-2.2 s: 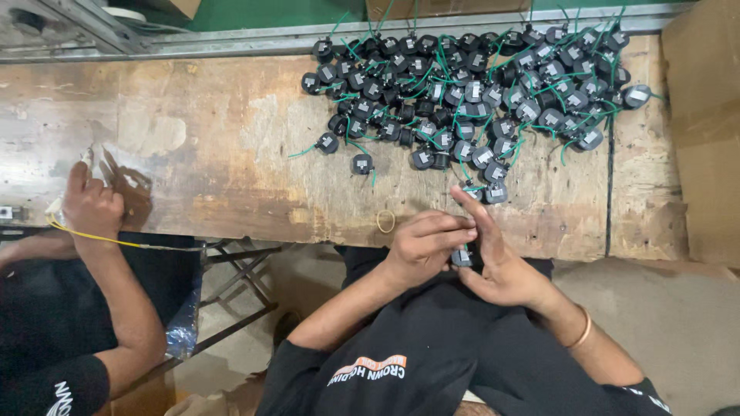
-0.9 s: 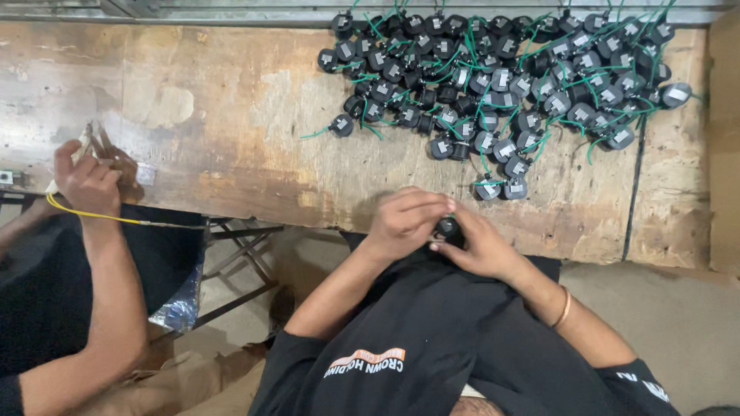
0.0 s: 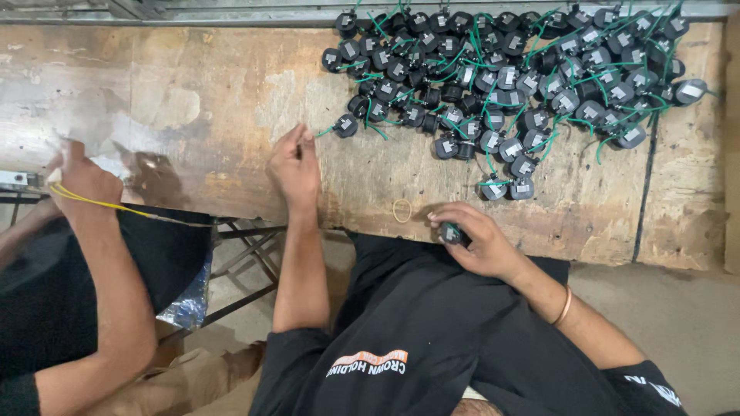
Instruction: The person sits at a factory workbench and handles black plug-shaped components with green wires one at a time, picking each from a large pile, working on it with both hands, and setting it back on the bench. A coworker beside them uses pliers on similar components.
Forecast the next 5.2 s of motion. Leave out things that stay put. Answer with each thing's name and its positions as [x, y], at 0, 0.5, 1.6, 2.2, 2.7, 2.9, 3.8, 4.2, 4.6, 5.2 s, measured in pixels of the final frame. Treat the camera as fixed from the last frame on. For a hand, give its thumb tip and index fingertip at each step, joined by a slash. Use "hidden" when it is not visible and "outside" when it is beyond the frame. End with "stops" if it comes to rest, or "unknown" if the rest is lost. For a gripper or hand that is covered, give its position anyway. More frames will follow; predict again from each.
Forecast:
black component with green wire: [452, 233] [468, 225] hidden hidden hidden hidden hidden hidden hidden hidden
black component with green wire: [346, 125] [448, 211] [453, 229] [455, 224] [468, 218] hidden hidden hidden hidden hidden
black component with green wire: hidden hidden hidden [389, 139] [372, 147] [470, 221] [460, 232] [478, 231] [493, 227] [473, 231]
black component with green wire: hidden hidden hidden [382, 35] [382, 35] [382, 35] [382, 35] [366, 58] [477, 216] [463, 216]
left hand: [309, 132]/[306, 127] [427, 184]/[423, 172] [385, 32]/outside [406, 125]/[395, 107] [364, 147]/[332, 126] [454, 205]/[458, 189] [368, 41]/[365, 20] [374, 73]/[373, 38] [456, 214]/[470, 206] [452, 236]/[450, 224]
right hand: [447, 239]/[437, 220] [449, 232]/[458, 188] [446, 229]/[431, 216] [448, 234]/[434, 230] [446, 230]/[448, 203] [449, 233]/[460, 192] [435, 240]/[451, 228] [447, 244]/[454, 221] [459, 234]/[462, 207] [448, 233]/[456, 208]

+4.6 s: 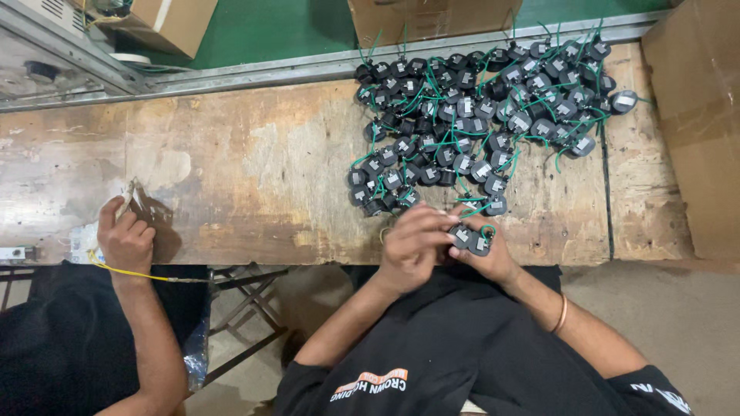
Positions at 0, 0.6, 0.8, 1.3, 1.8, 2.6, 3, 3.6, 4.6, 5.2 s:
black component with green wire: [480, 244] [462, 250] [460, 259] [480, 241] [484, 234] [489, 241] [498, 231] [493, 238] [480, 239] [472, 244]
black component with green wire: [461, 236] [449, 237] [447, 251] [462, 237] [468, 223] [479, 223] [489, 212] [481, 220] [465, 221] hidden
black component with green wire: [360, 195] [360, 195] [360, 195] [366, 195] [395, 238] [454, 241] [469, 232] [450, 221] [436, 231] hidden
black component with green wire: [372, 206] [372, 206] [372, 206] [372, 206] [372, 206] [372, 206] [345, 210] [453, 246] [440, 255] hidden
black component with green wire: [357, 178] [357, 178] [357, 178] [357, 178] [357, 178] [357, 178] [357, 178] [357, 178] [320, 202] [452, 228]
left hand: [441, 235]/[451, 226] [441, 258]/[436, 246] [444, 253]/[431, 244] [381, 194]/[371, 183] [404, 221]/[399, 212] [415, 232]/[412, 225] [352, 213]/[342, 206] [442, 245]/[443, 233] [334, 196]/[318, 192] [442, 233]/[453, 227]
right hand: [448, 255]/[448, 229] [438, 256]/[442, 231] [437, 259]/[440, 238] [458, 256]/[448, 236] [473, 246]/[458, 215] [462, 256]/[465, 219] [487, 240]/[473, 209] [466, 251]/[469, 215] [454, 250]/[447, 213] [455, 255]/[444, 206]

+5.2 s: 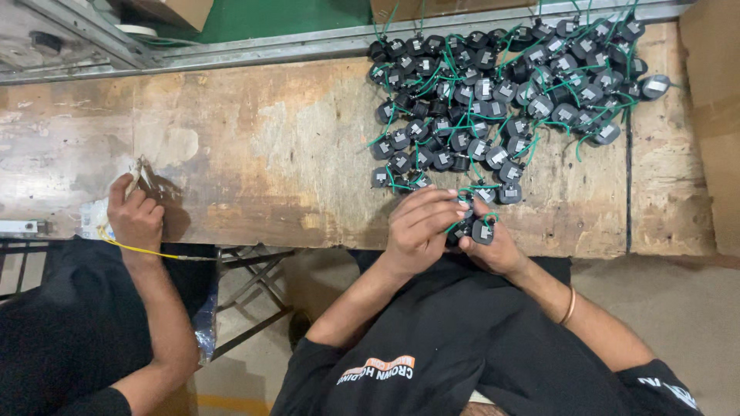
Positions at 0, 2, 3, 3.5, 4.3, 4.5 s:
black component with green wire: [380, 177] [381, 180] [460, 243] [450, 248] [458, 236] [465, 238]
black component with green wire: [400, 185] [400, 185] [400, 185] [400, 185] [368, 195] [445, 238]
left hand: [452, 220]/[464, 214] [387, 189]/[373, 172] [452, 232]/[457, 225] [453, 249]/[435, 240] [366, 190]/[365, 185] [430, 222]/[430, 217]
right hand: [464, 242]/[455, 192] [603, 196]/[615, 182] [450, 255]/[450, 227] [441, 258]/[441, 240] [444, 243]/[441, 227] [445, 251]/[444, 218]

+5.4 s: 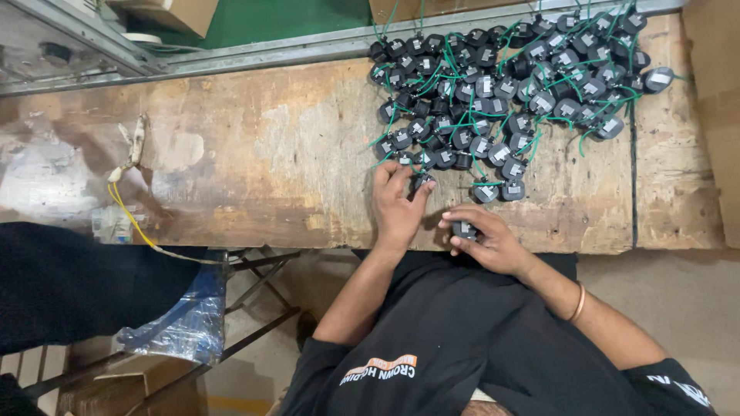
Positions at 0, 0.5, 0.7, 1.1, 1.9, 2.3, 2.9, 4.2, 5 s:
black component with green wire: [424, 183] [409, 227] [467, 240] [450, 247] [482, 237] [478, 241] [486, 234] [499, 224] [494, 230]
black component with green wire: [406, 159] [406, 159] [406, 159] [406, 159] [434, 210] [458, 231] [462, 226] [481, 211] [477, 220]
black component with green wire: [385, 148] [385, 148] [385, 148] [385, 148] [385, 148] [385, 148] [385, 148] [360, 160] [450, 236]
left hand: [429, 184]/[413, 172] [410, 214]/[403, 214] [456, 234]/[464, 230] [443, 240]/[430, 233] [418, 200]/[413, 189] [449, 237]/[439, 229] [443, 222]/[443, 213] [361, 166]/[348, 150] [450, 230]/[440, 223]
right hand: [455, 239]/[446, 219] [451, 248]/[452, 214] [448, 258]/[447, 234] [443, 265]/[443, 239] [453, 250]/[452, 210] [451, 251]/[453, 218] [457, 243]/[457, 214] [483, 233]/[465, 204] [463, 240]/[460, 218]

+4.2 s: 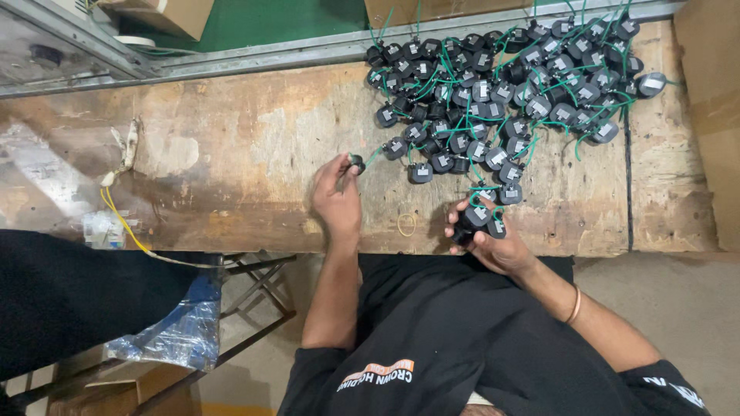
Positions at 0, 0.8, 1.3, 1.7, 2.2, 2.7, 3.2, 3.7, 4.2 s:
black component with green wire: [356, 164] [447, 239] [461, 222] [454, 212] [449, 210] [448, 209] [450, 225] hidden hidden
black component with green wire: [395, 148] [395, 148] [395, 148] [402, 221] [451, 232] [450, 234] [459, 248] hidden hidden
black component with green wire: [420, 172] [420, 172] [420, 172] [420, 172] [420, 172] [420, 172] [422, 174] [461, 212] [452, 217]
left hand: [358, 169]/[345, 154] [447, 234]/[437, 227] [382, 178]/[381, 162] [387, 200]/[379, 191] [440, 235]/[430, 226] [446, 227]/[441, 223] [416, 169]/[412, 145] [450, 214]/[455, 207] [442, 232]/[429, 228]
right hand: [480, 236]/[461, 207] [460, 243]/[457, 222] [483, 228]/[468, 204] [481, 229]/[468, 200] [458, 243]/[464, 210] [454, 245]/[462, 212] [472, 253]/[463, 213] [458, 247]/[447, 190] [435, 251]/[441, 196]

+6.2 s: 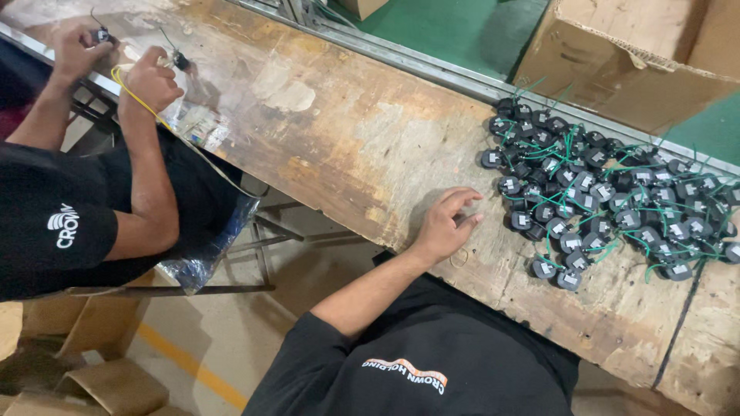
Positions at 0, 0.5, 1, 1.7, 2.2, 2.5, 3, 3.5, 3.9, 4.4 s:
black component with green wire: [509, 185] [476, 192] [510, 288] [503, 284] [505, 283] [606, 299] [605, 312] hidden hidden hidden
black component with green wire: [490, 158] [490, 158] [490, 158] [490, 158] [490, 158] [490, 158] [490, 158] [490, 158] [490, 158] [475, 223]
left hand: [481, 218]/[481, 196] [462, 188]/[470, 178] [513, 270]/[525, 265] [489, 282]/[486, 265] [487, 282]/[489, 262] [440, 211]/[441, 199] [454, 225]/[453, 209] [456, 227]/[454, 211] [472, 179]/[467, 150] [468, 221]/[477, 215]

